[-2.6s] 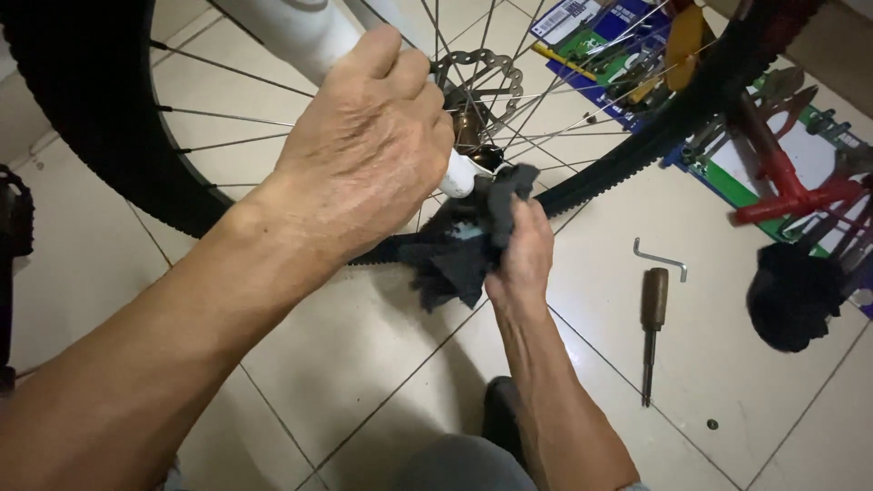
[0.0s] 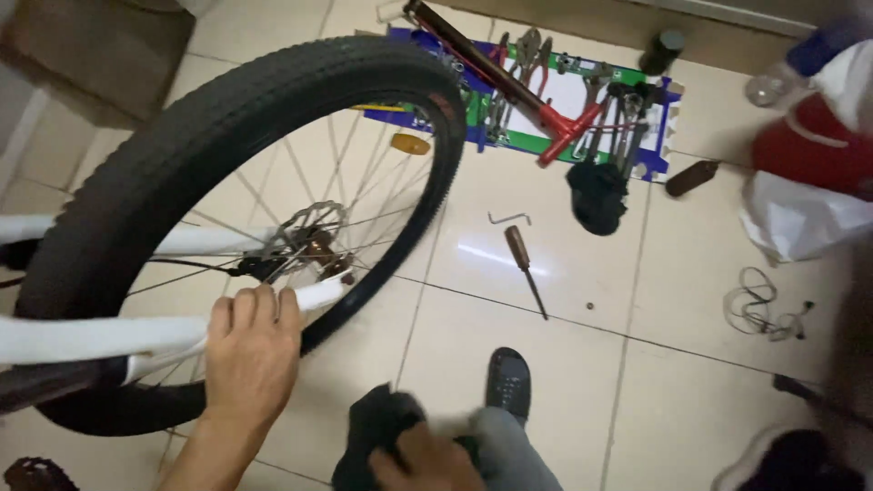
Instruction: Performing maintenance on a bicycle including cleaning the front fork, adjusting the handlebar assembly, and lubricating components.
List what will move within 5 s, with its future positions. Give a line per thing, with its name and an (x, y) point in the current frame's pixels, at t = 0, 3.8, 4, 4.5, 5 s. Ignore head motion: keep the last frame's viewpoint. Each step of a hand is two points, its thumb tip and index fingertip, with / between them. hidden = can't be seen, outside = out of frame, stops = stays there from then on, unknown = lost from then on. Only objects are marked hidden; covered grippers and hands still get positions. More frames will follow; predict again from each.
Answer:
blue and white bicycle: (177, 307) outside outside outside outside
left hand: (306, 304)/(290, 290) (242, 216)/(65, 328) (263, 260)/(88, 357) (282, 235)/(139, 376) (301, 234)/(240, 363)

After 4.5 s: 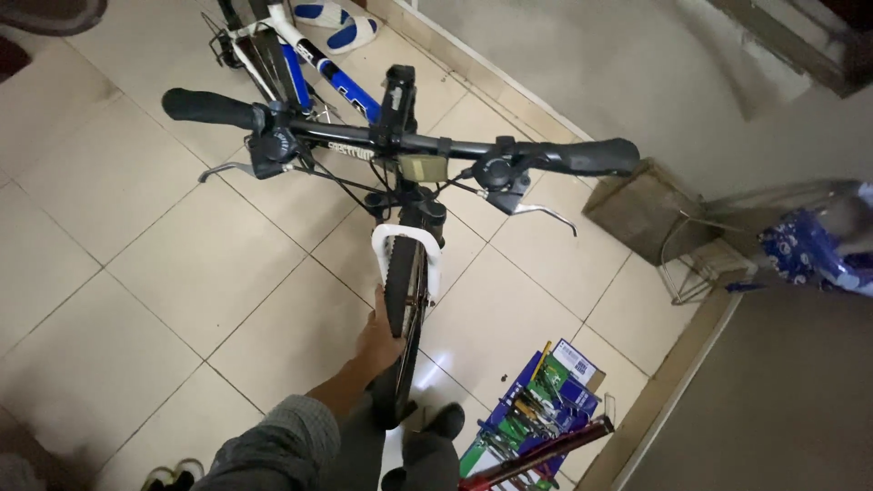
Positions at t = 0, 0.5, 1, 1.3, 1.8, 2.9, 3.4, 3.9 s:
blue and white bicycle: (389, 147) (382, 142) (371, 128) (366, 113) (379, 111) (367, 100) stops
dark cleaning rag: hidden (540, 326) (538, 271) (552, 248) (562, 225) (554, 231) (544, 238) (502, 392)
left hand: (401, 338)/(380, 286) (405, 338)/(377, 299) (263, 239)/(241, 230) (240, 137)/(198, 98) (263, 159)/(235, 108) (380, 127)/(369, 95) (418, 134)/(400, 120) (414, 146)/(405, 119)

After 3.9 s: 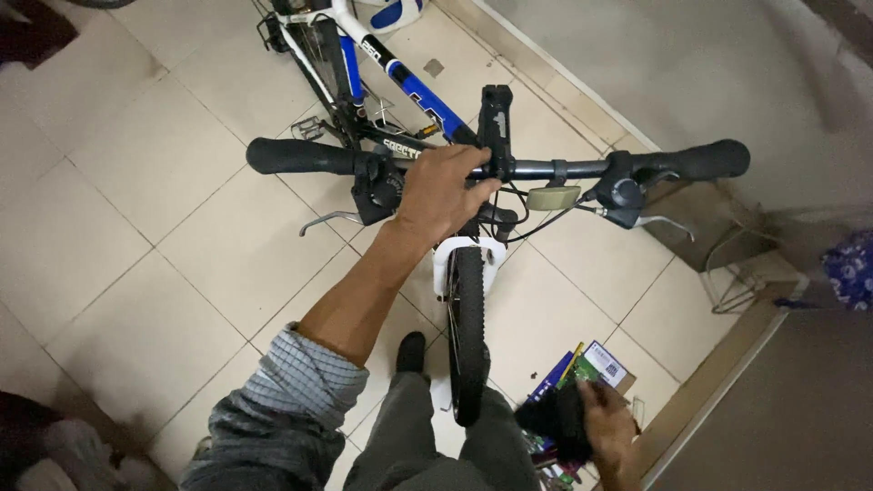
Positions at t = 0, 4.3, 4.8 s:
blue and white bicycle: (457, 136) hidden (535, 348)
dark cleaning rag: (557, 420) (460, 419) (460, 419)
Z-shaped silver hex key: hidden (455, 393) (510, 456)
right hand: (586, 378)/(590, 381) (456, 398)/(456, 399) (524, 454)/(536, 455)

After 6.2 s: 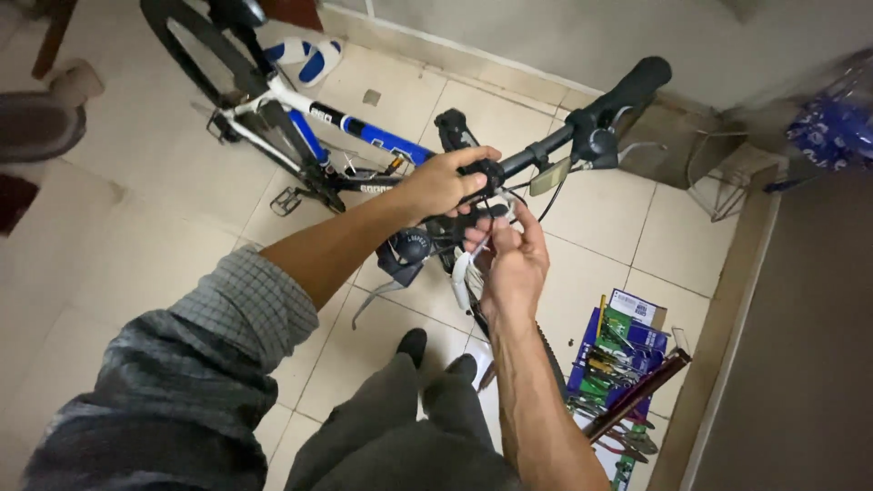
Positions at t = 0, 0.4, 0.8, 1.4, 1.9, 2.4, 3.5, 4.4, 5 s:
blue and white bicycle: (396, 157) (400, 150) (381, 143) (387, 137) (387, 124) (389, 129) (385, 132) stops
Z-shaped silver hex key: (491, 229) (481, 228) (471, 231) (467, 222) (460, 222) (471, 218) (473, 225) (474, 219) (483, 225)
left hand: (484, 179)/(496, 155) (481, 177)/(497, 157) (475, 171)/(489, 160) (479, 171)/(490, 162) (478, 180)/(487, 158) (482, 177)/(494, 164) (478, 175)/(490, 161) (502, 205)/(502, 198) (499, 206)/(503, 191)
right hand: (504, 222)/(515, 206) (494, 216)/(501, 203) (485, 217)/(496, 211) (481, 205)/(496, 198) (498, 202)/(472, 198) (491, 199)/(482, 199) (495, 212)/(495, 213) (444, 235)/(491, 212) (448, 260)/(450, 242)

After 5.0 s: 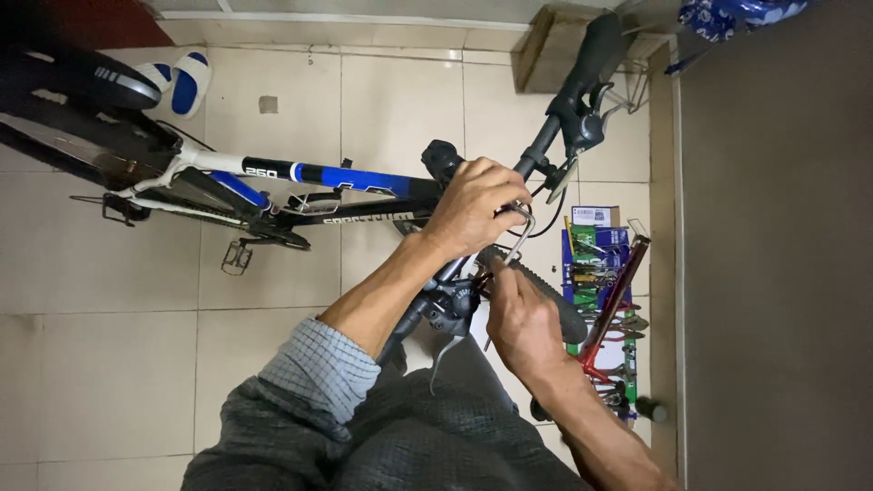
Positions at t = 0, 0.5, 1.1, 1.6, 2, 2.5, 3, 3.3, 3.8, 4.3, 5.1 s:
blue and white bicycle: (379, 188) (372, 187) (371, 190) (376, 191) (377, 193) (384, 193) (395, 191) (392, 192) (361, 184) (367, 180) (371, 183)
Z-shaped silver hex key: (520, 241) (518, 241) (535, 225) (557, 208) (557, 203) (560, 197) (554, 195) (542, 199) (532, 198) (530, 205) (526, 212)
left hand: (526, 217)/(528, 203) (528, 214)/(526, 207) (530, 218)/(526, 210) (528, 219)/(522, 205) (524, 217)/(520, 208) (544, 234)/(525, 208) (525, 222)/(518, 195) (491, 246)/(480, 256) (485, 215)/(487, 252) (487, 214)/(486, 230) (523, 202)/(491, 235)
right hand: (500, 287)/(494, 269) (501, 290)/(496, 281) (555, 241)/(549, 237) (596, 181)/(589, 180) (594, 175)/(585, 174) (587, 169)/(578, 168) (565, 184)/(567, 175) (560, 209)/(570, 197) (542, 206)/(558, 192) (541, 207)/(556, 192) (537, 213)/(563, 205)

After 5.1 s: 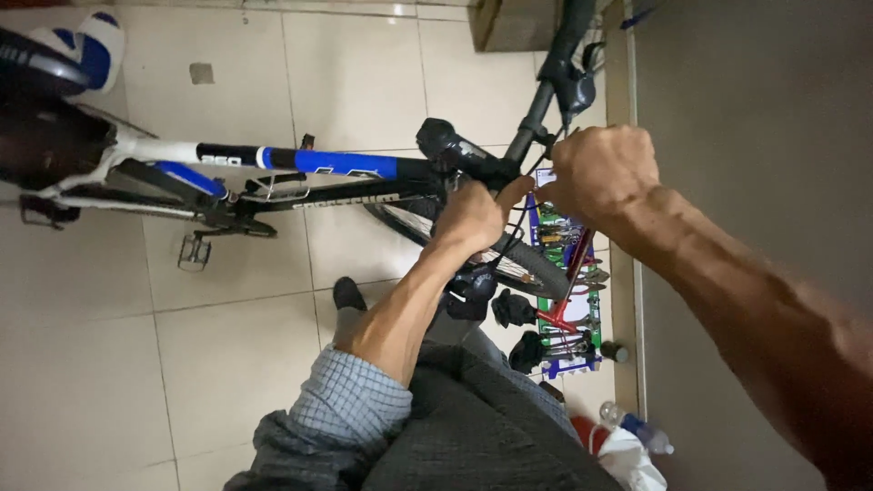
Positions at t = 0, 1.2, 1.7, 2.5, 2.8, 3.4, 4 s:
blue and white bicycle: (371, 173) (391, 173) (433, 174) (434, 175) (436, 175) (446, 181) (433, 191)
Z-shaped silver hex key: (537, 194) (568, 182) (597, 169) (610, 163) (610, 157) (583, 225) (560, 247)
left hand: (540, 186)/(499, 219) (514, 170)/(504, 235) (530, 168)/(514, 233) (525, 191)/(499, 213) (528, 192)/(497, 209) (524, 202)/(488, 198) (526, 230)/(491, 207)
right hand: (549, 195)/(576, 185) (582, 164)/(578, 158) (592, 156)/(591, 155) (604, 147)/(599, 152) (598, 149)/(595, 154) (620, 215)/(608, 217) (570, 248)/(572, 247)

